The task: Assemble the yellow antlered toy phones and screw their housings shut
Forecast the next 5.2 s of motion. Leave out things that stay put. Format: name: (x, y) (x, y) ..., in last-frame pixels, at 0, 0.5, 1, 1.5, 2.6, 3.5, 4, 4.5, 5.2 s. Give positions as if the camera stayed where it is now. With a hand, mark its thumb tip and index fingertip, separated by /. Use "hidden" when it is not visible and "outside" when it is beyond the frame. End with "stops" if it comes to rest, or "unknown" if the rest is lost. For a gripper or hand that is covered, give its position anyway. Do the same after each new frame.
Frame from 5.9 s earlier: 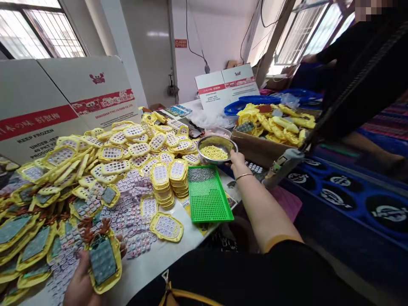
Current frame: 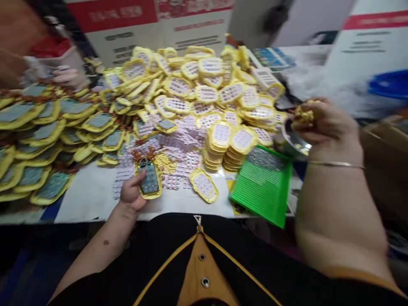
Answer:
yellow antlered toy phone housing: (149, 178) (135, 191) (148, 190) (169, 184) (173, 194) (175, 198) (174, 191) (175, 195) (170, 195)
yellow keypad front shell: (203, 185) (203, 185) (203, 186) (204, 182) (209, 181) (209, 181) (201, 177) (191, 180) (194, 186)
handful of small yellow plastic pieces: (304, 116) (158, 164) (162, 161) stops
left hand: (147, 172)/(154, 168) (131, 184)/(140, 179) (143, 179)/(155, 176) (158, 168)/(176, 171) (162, 181)/(173, 178) (163, 188)/(177, 184) (160, 184)/(179, 180) (167, 189)/(180, 186) (165, 188)/(177, 187)
right hand: (292, 105)/(300, 108) (161, 164)/(157, 157) (197, 180)/(198, 173) (201, 192)/(209, 171) (181, 189)/(171, 174) (188, 189)/(174, 180) (197, 192)/(204, 171) (190, 192)/(196, 168) (202, 176)/(190, 180)

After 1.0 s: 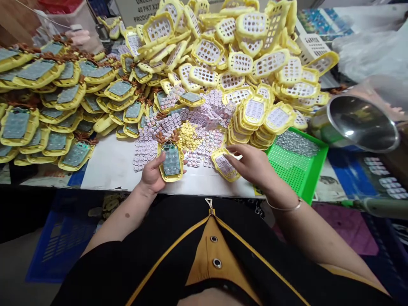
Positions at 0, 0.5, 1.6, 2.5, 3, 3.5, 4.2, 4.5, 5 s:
yellow antlered toy phone housing: (171, 162) (195, 157) (200, 167) (202, 170) (201, 164) (202, 168) (197, 167) (198, 164) (203, 156)
yellow keypad front shell: (225, 164) (227, 161) (235, 158) (235, 158) (223, 156) (216, 155) (218, 163) (220, 164) (213, 152)
left hand: (167, 150)/(178, 149) (185, 139)/(203, 144) (190, 153)/(199, 151) (192, 158)/(204, 158) (189, 155)/(205, 154) (195, 160)/(207, 159) (194, 158)/(203, 161) (194, 153)/(206, 155) (207, 143)/(205, 143)
right hand: (222, 157)/(222, 150) (225, 169)/(234, 149) (208, 162)/(199, 147) (214, 163)/(201, 152) (218, 170)/(227, 149) (214, 168)/(222, 144) (230, 152)/(213, 156) (233, 163)/(208, 161) (212, 165)/(204, 144)

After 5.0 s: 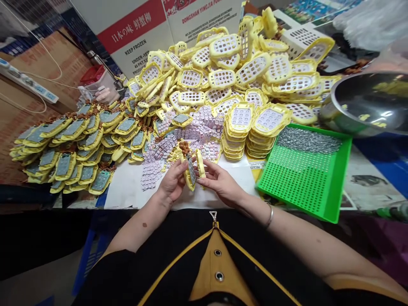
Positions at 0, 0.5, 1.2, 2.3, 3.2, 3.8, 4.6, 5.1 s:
yellow antlered toy phone housing: (190, 172) (195, 165) (196, 170) (184, 172) (198, 176) (195, 176) (198, 169) (192, 165)
yellow keypad front shell: (201, 167) (201, 167) (202, 171) (190, 178) (202, 181) (198, 179) (199, 173) (195, 170)
left hand: (189, 160)/(192, 159) (201, 164)/(199, 159) (194, 181)/(199, 163) (190, 171)/(188, 163) (206, 176)/(205, 164) (202, 183)/(205, 169) (194, 174)/(196, 166) (187, 166)/(187, 158)
right hand: (197, 180)/(196, 159) (194, 187)/(197, 158) (197, 193)/(201, 160) (193, 170)/(191, 167) (204, 176)/(196, 173) (202, 181)/(194, 177) (204, 175)/(196, 166) (199, 173)/(193, 162)

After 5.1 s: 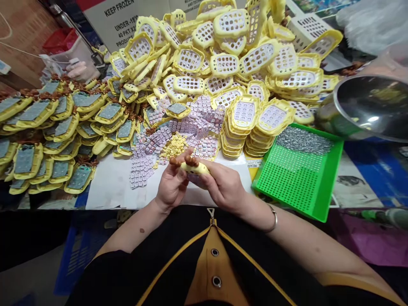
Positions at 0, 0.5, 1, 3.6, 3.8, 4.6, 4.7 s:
yellow antlered toy phone housing: (193, 167) (197, 168) (197, 166) hidden (186, 208) (193, 197) (193, 192)
yellow keypad front shell: (196, 173) (197, 172) (195, 171) hidden hidden (193, 199) (194, 194)
left hand: (188, 169)/(187, 158) (181, 164)/(182, 157) (171, 154)/(177, 143) unknown
right hand: (202, 177)/(194, 164) (205, 181)/(201, 166) (209, 186)/(204, 164) unknown

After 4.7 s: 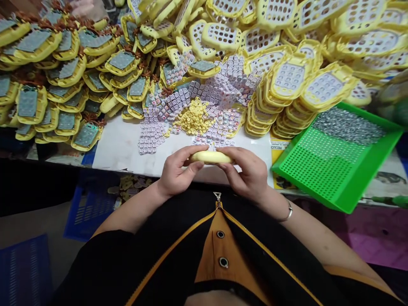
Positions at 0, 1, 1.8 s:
yellow antlered toy phone housing: (210, 158) (234, 160) (230, 171)
yellow keypad front shell: (210, 160) (234, 163) (231, 172)
left hand: (206, 165)/(210, 150) (230, 171)/(233, 152) (223, 173)/(229, 162)
right hand: (217, 164)/(215, 154) (250, 167)/(237, 148) (229, 175)/(228, 166)

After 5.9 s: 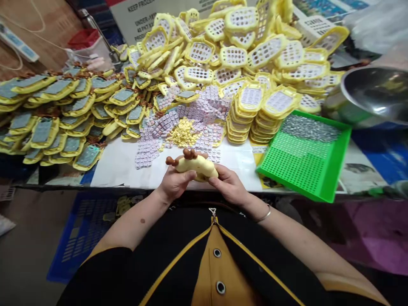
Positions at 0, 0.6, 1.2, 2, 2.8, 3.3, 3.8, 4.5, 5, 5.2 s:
yellow antlered toy phone housing: (196, 167) (250, 181) (256, 167) (253, 157) (290, 161) (288, 162) (288, 159) (289, 154) (291, 153) (287, 154)
left hand: (199, 172)/(195, 157) (264, 169)/(260, 169) (268, 167)/(262, 162) (268, 152)/(263, 150) (316, 160)/(308, 154) (316, 161)/(307, 156) unknown
right hand: (208, 177)/(200, 169) outside (403, 121)/outside (403, 117)/outside outside (398, 121)/outside outside (386, 124)/outside (370, 123)/(384, 109) (372, 121)/(381, 107)

